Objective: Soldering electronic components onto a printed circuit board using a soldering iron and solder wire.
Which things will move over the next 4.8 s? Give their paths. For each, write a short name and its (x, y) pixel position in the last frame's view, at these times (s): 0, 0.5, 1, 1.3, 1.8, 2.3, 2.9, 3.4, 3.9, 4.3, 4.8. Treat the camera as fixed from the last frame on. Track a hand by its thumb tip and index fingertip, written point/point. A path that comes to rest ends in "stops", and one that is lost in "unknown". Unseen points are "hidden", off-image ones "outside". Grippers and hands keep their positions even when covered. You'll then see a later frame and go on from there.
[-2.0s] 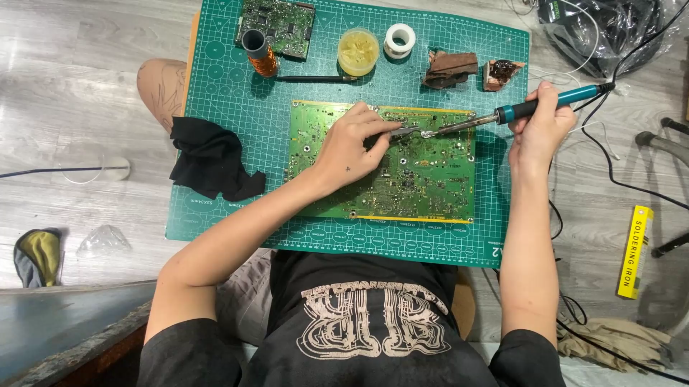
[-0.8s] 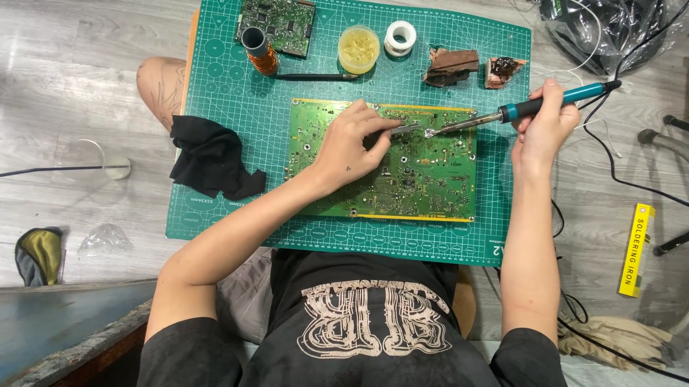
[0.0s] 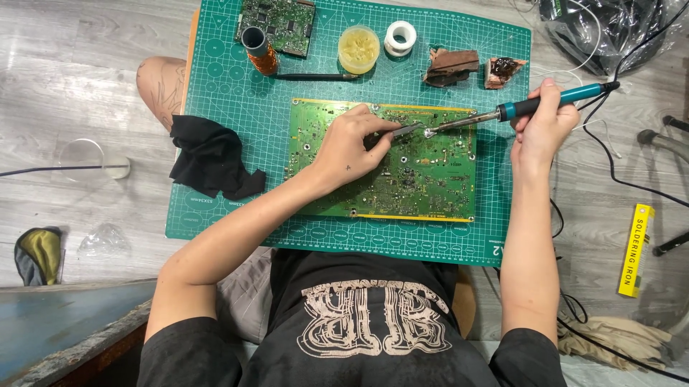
right hand: (553, 81)/(536, 101) (554, 81)/(537, 101) (569, 86)/(549, 103) (570, 86)/(549, 104) (566, 86)/(547, 104) (561, 83)/(539, 103) stops

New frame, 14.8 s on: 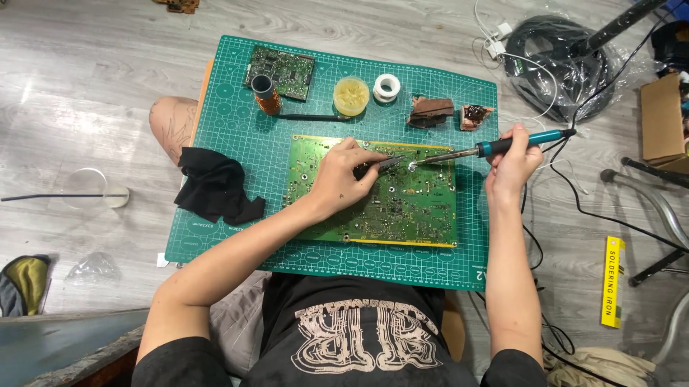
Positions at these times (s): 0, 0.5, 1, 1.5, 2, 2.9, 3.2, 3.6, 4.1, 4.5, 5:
dark metal tweezers: (379, 164) (380, 165) (380, 164) (378, 155) (379, 143) (366, 146) (367, 149) (372, 161) (366, 160) stops
left hand: (375, 165)/(384, 160) (376, 164)/(383, 159) (375, 165)/(384, 158) (370, 157)/(385, 145) (375, 155)/(385, 128) (364, 149)/(372, 144) (366, 150)/(376, 144) (377, 161)/(383, 158) (374, 162)/(382, 154) (372, 157)/(379, 151) (369, 157)/(377, 151)

